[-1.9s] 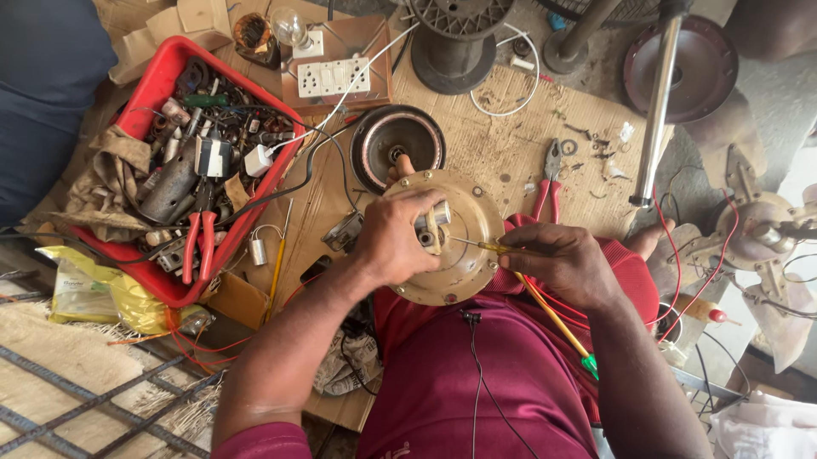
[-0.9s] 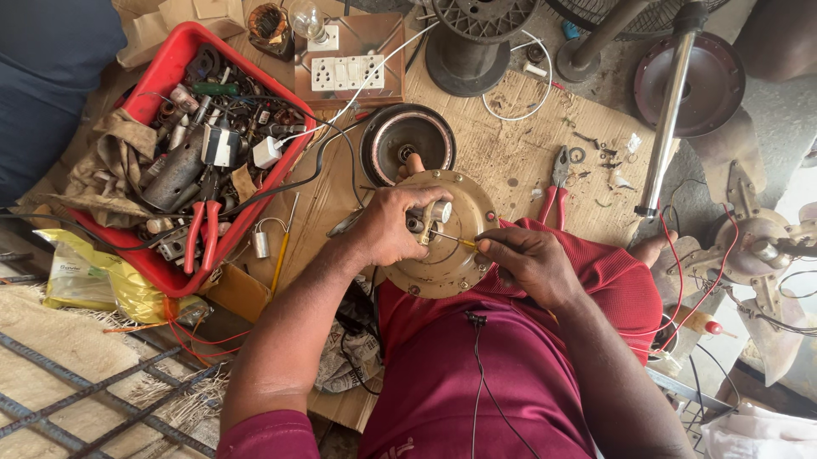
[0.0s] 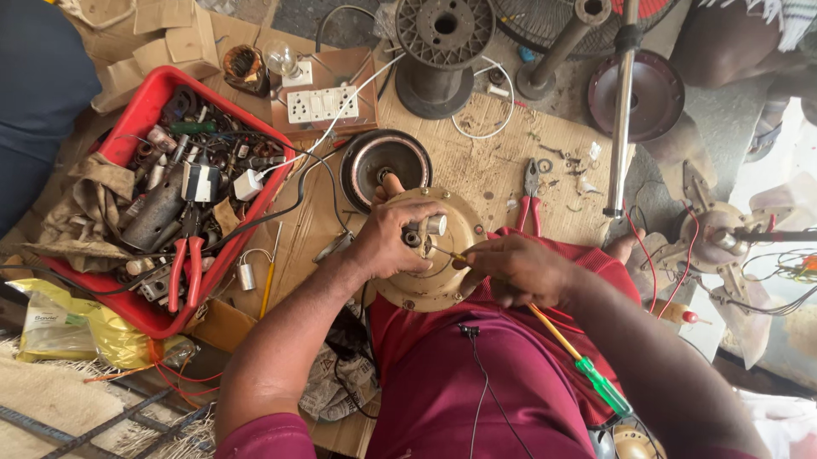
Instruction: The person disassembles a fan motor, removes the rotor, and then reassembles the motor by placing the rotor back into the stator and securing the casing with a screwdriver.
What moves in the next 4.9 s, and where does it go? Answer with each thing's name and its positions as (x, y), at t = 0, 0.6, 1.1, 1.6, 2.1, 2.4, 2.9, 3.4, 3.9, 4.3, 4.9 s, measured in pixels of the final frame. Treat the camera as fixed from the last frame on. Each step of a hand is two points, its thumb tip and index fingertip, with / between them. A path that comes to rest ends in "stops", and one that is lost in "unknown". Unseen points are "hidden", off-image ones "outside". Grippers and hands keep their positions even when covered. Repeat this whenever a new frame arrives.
small yellow screwdriver: (466, 259) (484, 245) (486, 246) (483, 241) (482, 245) (481, 245) (487, 251) (497, 252) (507, 243) (502, 248) (497, 250)
silver capacitor with mounting bracket: (425, 231) (437, 231) (439, 229) (436, 228) (436, 225) (433, 226) (432, 225) (434, 210) (273, 194) (271, 256) (278, 247)
left hand: (432, 266)/(445, 208) (442, 264)/(462, 206) (440, 265)/(461, 206) (441, 263)/(459, 204) (442, 261)/(458, 201) (441, 260)/(451, 202) (448, 259)/(452, 199) (464, 243)/(451, 184) (312, 195)/(281, 178) (302, 244)/(265, 250) (413, 228)/(396, 233)
right hand: (476, 256)/(468, 275) (484, 249)/(485, 232) (488, 244)/(488, 230) (483, 251)/(482, 234) (487, 244)/(484, 232) (485, 250)/(484, 244) (494, 261)/(487, 240) (467, 263)/(463, 251) (484, 257)/(482, 254) (479, 260)/(476, 260) (466, 264)/(465, 256)

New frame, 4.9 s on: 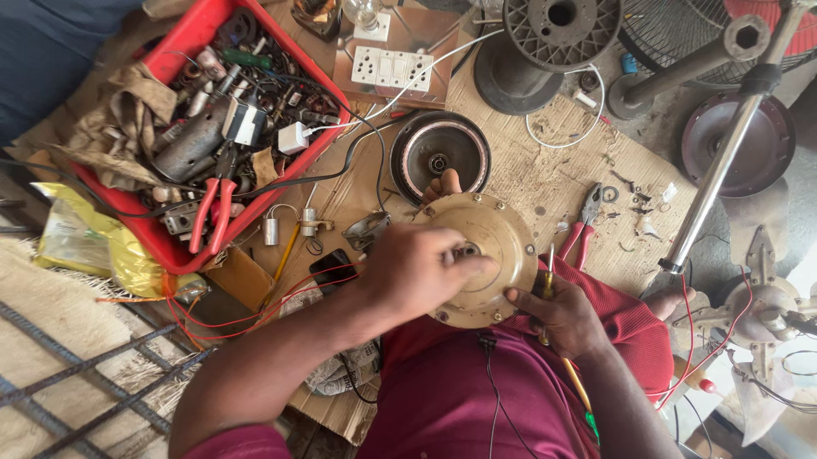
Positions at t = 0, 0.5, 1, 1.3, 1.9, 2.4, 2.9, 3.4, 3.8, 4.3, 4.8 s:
round beige fan motor: (472, 260) (475, 258) (473, 256) (469, 257) (470, 255) (470, 256) (470, 257) (476, 259) (475, 258) (483, 273) (468, 268)
small yellow screwdriver: (548, 287) (547, 292) (547, 290) (545, 290) (543, 292) (541, 293) (553, 268) (552, 291) (546, 293) (508, 263) (497, 266)
left hand: (479, 257)/(456, 256) (481, 244)/(467, 245) (476, 241)/(463, 241) (477, 242)/(464, 243) (478, 241)/(467, 242) (478, 241)/(467, 242) (476, 242)/(455, 247) (471, 247)/(474, 241) (465, 241)/(484, 231) (485, 255)/(489, 236) (476, 243)/(479, 233)
right hand: (510, 293)/(509, 282) (520, 285)/(512, 294) (517, 288)/(511, 295) (515, 288)/(509, 293) (513, 289)/(506, 294) (511, 291)/(507, 295) (527, 260)/(518, 261) (517, 292)/(514, 279) (512, 289)/(509, 275) (475, 254)/(472, 256) (463, 264)/(465, 272)

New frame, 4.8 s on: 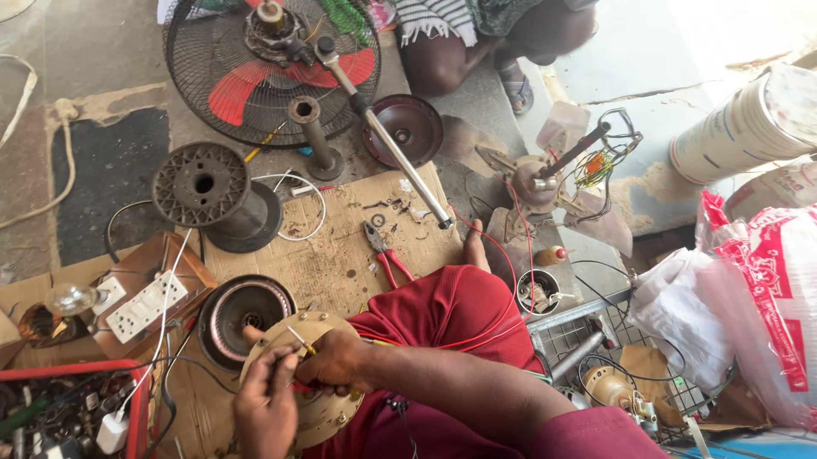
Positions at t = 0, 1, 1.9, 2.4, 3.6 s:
round beige fan motor: (304, 379) (282, 360) (283, 349) (287, 351) (289, 360)
small yellow screwdriver: (319, 357) (349, 354) (364, 269) (337, 268) (337, 268)
left hand: (290, 357)/(289, 347) (281, 332)/(279, 323) (296, 347)/(279, 314) (291, 345)/(282, 315) (296, 350)/(286, 321)
right hand: (296, 380)/(305, 383) (329, 373)/(329, 385) (361, 261)/(366, 256) (320, 327)/(312, 321) (309, 335)/(298, 332)

